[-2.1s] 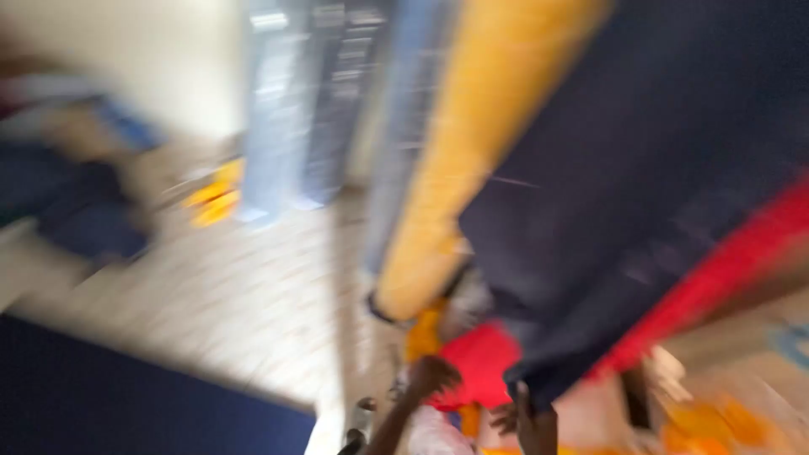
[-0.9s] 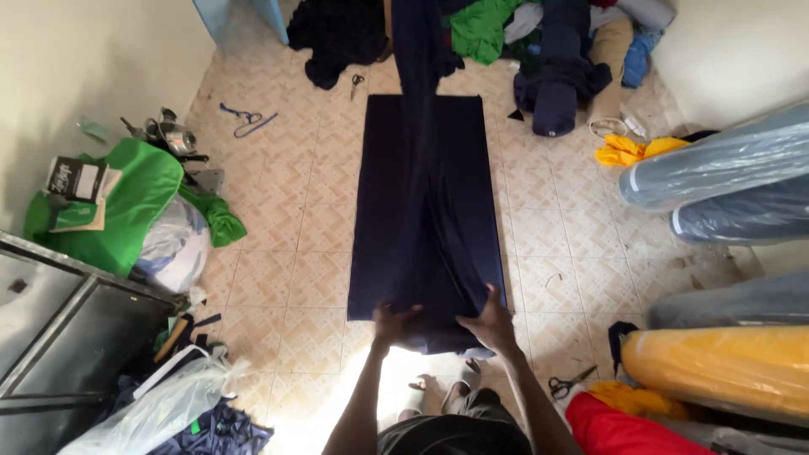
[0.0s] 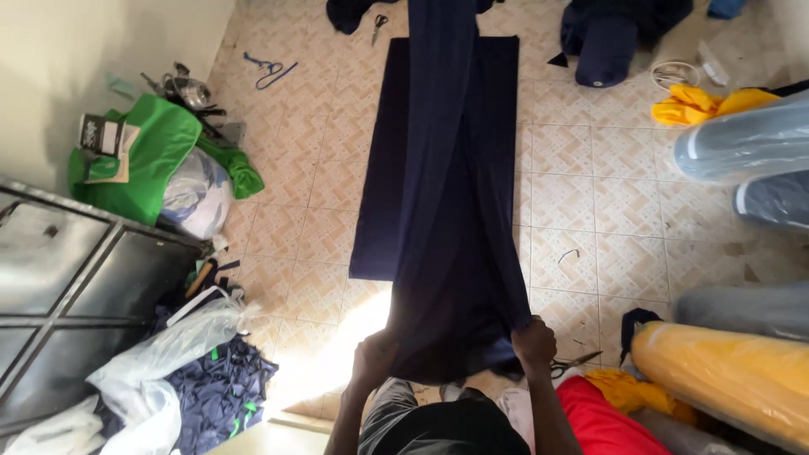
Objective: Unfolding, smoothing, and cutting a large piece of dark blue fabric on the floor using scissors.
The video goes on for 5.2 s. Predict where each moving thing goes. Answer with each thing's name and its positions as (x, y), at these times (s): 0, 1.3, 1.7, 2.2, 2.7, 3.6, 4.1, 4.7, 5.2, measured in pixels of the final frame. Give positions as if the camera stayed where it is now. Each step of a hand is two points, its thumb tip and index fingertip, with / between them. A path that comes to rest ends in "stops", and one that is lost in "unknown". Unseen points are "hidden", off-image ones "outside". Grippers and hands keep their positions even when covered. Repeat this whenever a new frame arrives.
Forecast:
large dark blue fabric sheet: (453, 202) (448, 183) (377, 149) (329, 158) (345, 176) (411, 158) (387, 157) (401, 129) (371, 168)
left hand: (392, 343)/(390, 347) (366, 318)/(346, 335) (371, 289)/(372, 285) (343, 298)/(341, 302) (289, 247)/(306, 246) (389, 281)/(401, 266) (377, 255)/(372, 275) (370, 335)/(374, 313) (325, 320)/(328, 321)
right hand: (519, 329)/(527, 325) (518, 297)/(517, 307) (355, 316)/(358, 303) (340, 314)/(358, 327) (411, 280)/(411, 295) (409, 314)/(397, 290) (462, 312)/(455, 308) (406, 276)/(404, 282) (448, 289)/(450, 286)

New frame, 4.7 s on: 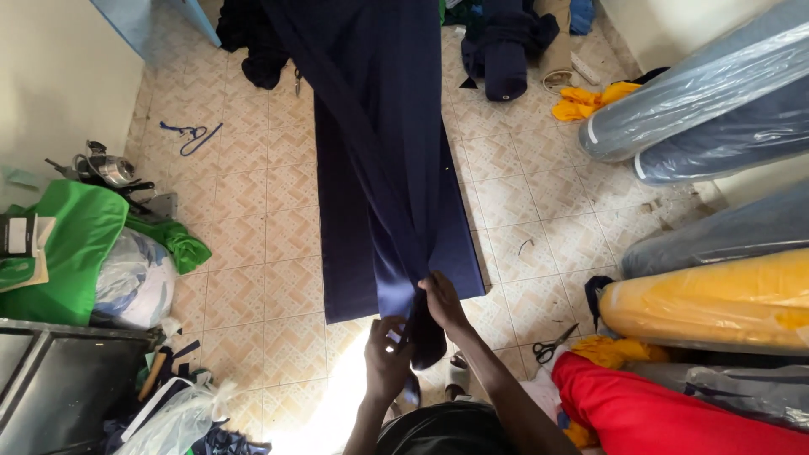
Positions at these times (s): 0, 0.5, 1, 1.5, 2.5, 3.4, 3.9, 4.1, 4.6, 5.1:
large dark blue fabric sheet: (392, 145) (367, 188) (360, 169) (365, 157) (390, 197) (399, 186) (406, 198) (406, 196) (396, 197) (393, 202)
left hand: (409, 345)/(406, 323) (362, 343)/(363, 344) (413, 330)/(399, 344) (390, 302)/(388, 309) (213, 358)/(211, 361) (432, 322)/(425, 317) (429, 318)/(423, 313) (433, 302)/(424, 303) (420, 316)/(421, 332) (402, 312)/(397, 335)
right hand: (424, 281)/(423, 288) (460, 286)/(460, 284) (448, 328)/(432, 322) (462, 298)/(455, 292) (645, 293)/(659, 288) (436, 338)/(440, 334) (434, 340)/(435, 333) (429, 329)/(435, 327) (440, 330)/(440, 328) (451, 333)/(450, 329)

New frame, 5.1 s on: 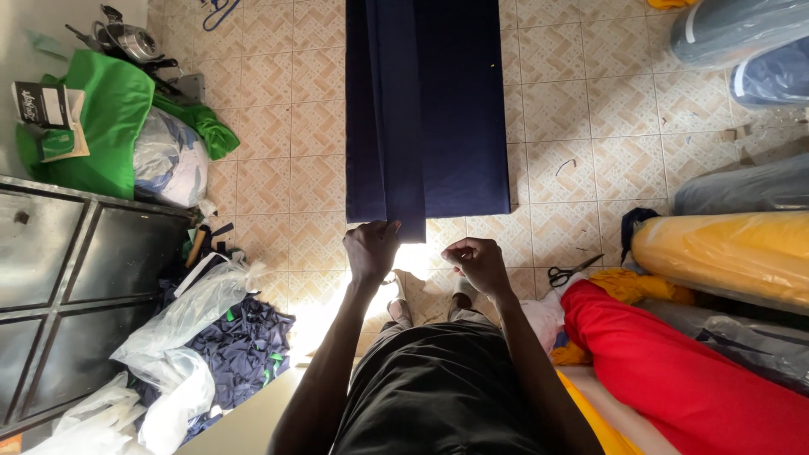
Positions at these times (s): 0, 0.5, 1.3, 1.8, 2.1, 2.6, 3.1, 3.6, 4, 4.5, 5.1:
large dark blue fabric sheet: (394, 101) (391, 93) (276, 43) (247, 34) (273, 27) (375, 50) (425, 140) (420, 150) (422, 156) (422, 162) (422, 179)
left hand: (394, 226)/(386, 249) (389, 193)/(382, 212) outside unknown
right hand: (443, 254)/(445, 249) (457, 233)/(459, 230) (414, 242)/(398, 251) (473, 162)/(458, 164) (541, 113)/(535, 114) (541, 107)/(544, 114) (514, 169)/(518, 170) (498, 190)/(502, 194) (498, 192)/(500, 197) (500, 195)/(501, 198) (501, 200)/(503, 204)

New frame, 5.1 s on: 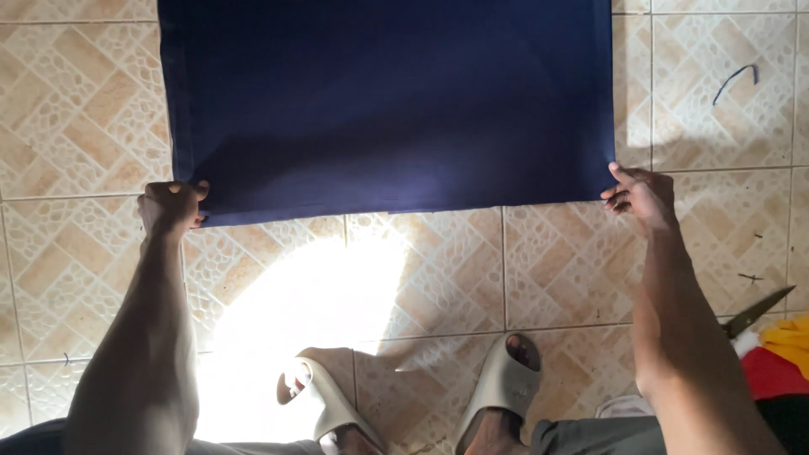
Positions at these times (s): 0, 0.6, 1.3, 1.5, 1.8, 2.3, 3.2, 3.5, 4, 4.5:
large dark blue fabric sheet: (392, 101) (391, 114) (406, 116) (407, 116) (403, 117) (398, 110) (378, 35) outside outside outside
left hand: (205, 183)/(204, 193) (208, 196)/(207, 212) (210, 202)/(209, 212) (209, 206)/(196, 206) (256, 132)/(242, 104) (398, 149)/(371, 109) (402, 143)/(376, 93) (418, 126)/(402, 79) outside outside
right hand: (609, 163)/(607, 174) (605, 181)/(606, 191) (606, 180)/(608, 193) (611, 186)/(610, 193) (613, 186)/(611, 193) (622, 157)/(625, 172) (678, 64)/(704, 44) (696, 48)/(729, 30) (725, 19)/(752, 8) outside

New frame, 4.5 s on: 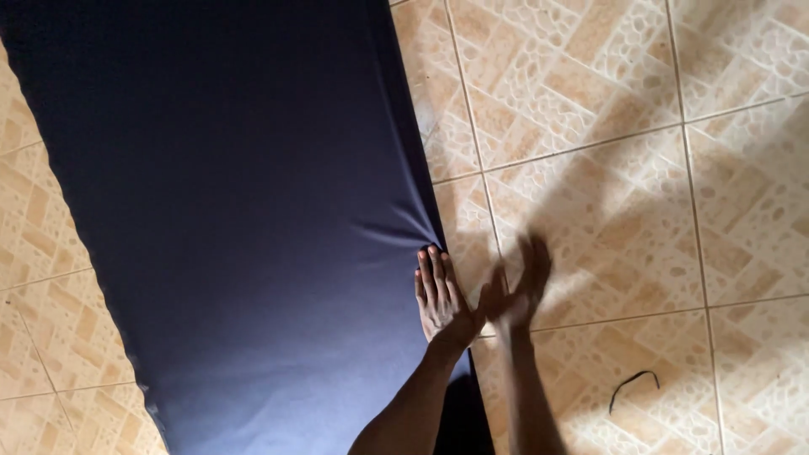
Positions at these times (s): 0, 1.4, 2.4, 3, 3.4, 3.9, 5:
large dark blue fabric sheet: (240, 202) (238, 128) (252, 125) (260, 176) (265, 224) (297, 327) outside
left hand: (491, 290)/(446, 256) (346, 3)/outside (404, 66)/(359, 24) (435, 171)/(412, 141) (486, 292)/(457, 259) (492, 304)/(458, 271) outside
right hand: (502, 268)/(524, 246) (465, 178)/(481, 155) (471, 181)/(488, 155) (464, 181)/(483, 159) (463, 186)/(482, 162) (476, 390)/(494, 370) outside

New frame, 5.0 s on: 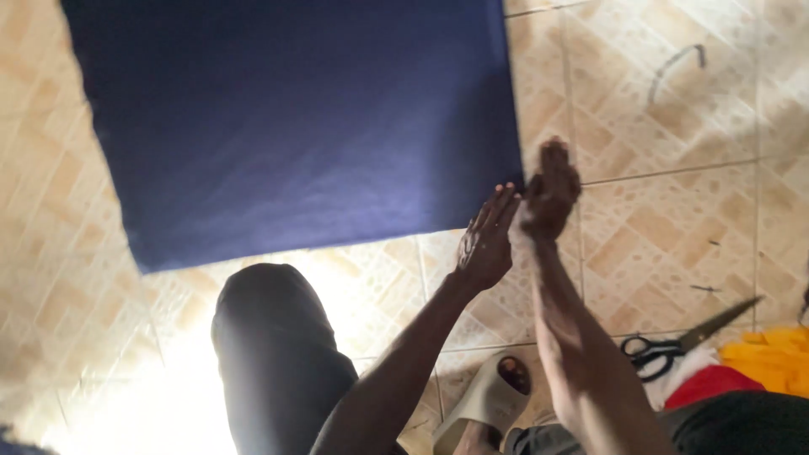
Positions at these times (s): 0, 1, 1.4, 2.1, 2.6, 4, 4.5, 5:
large dark blue fabric sheet: (303, 107) outside stops
left hand: (501, 239)/(515, 193) (381, 398)/(364, 378) outside unknown
right hand: (539, 172)/(546, 141) (459, 274)/(460, 259) outside unknown

